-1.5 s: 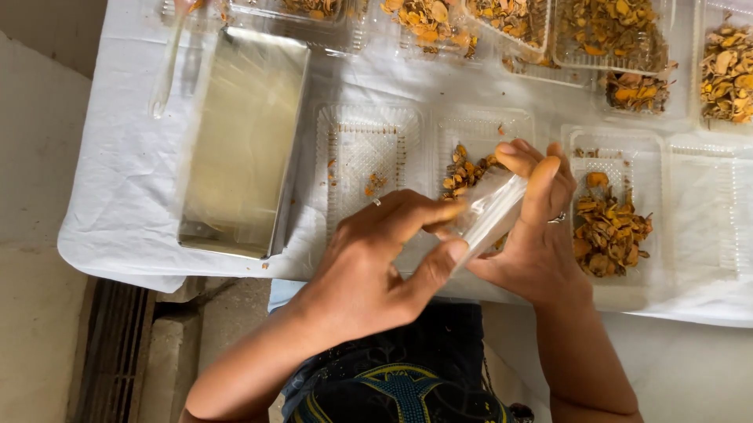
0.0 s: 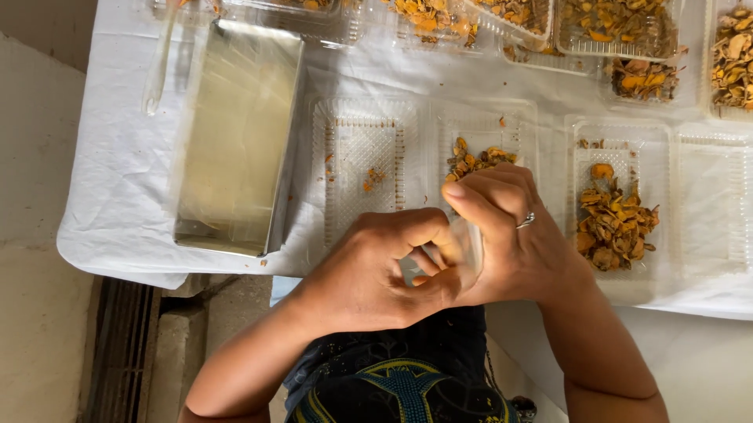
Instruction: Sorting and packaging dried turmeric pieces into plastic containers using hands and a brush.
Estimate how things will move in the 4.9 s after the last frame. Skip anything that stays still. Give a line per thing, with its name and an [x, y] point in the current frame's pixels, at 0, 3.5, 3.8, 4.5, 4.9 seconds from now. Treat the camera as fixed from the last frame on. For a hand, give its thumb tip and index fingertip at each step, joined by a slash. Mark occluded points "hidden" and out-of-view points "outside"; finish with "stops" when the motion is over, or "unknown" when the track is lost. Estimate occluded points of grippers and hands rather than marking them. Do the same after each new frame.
small clear plastic bag: [456, 251] [597, 266] [619, 284] [602, 151] [574, 170]
handful of dried turmeric pieces: [474, 163] [474, 163] [474, 163] [495, 186] [493, 175]
right hand: [418, 254]/[455, 192] [536, 295]/[660, 241] [547, 306]/[697, 244] [569, 201]/[606, 85] [547, 215]/[565, 113]

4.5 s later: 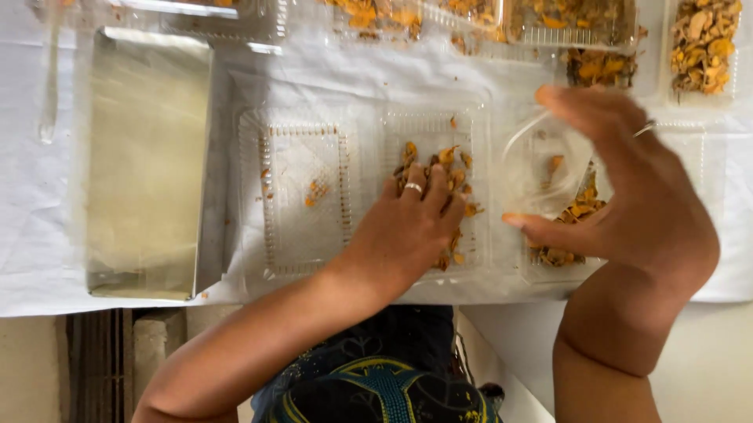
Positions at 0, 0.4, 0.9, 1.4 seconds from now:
small clear plastic bag: [548, 168] [522, 185] [507, 188] [493, 195]
handful of dried turmeric pieces: [440, 204] [437, 202] [426, 192] hidden
left hand: [440, 217]/[454, 192] [433, 216]/[454, 185] [412, 208]/[420, 205] [431, 208]/[463, 191]
right hand: [517, 220]/[550, 95] [498, 231]/[510, 123] [485, 237]/[492, 135] [466, 249]/[467, 126]

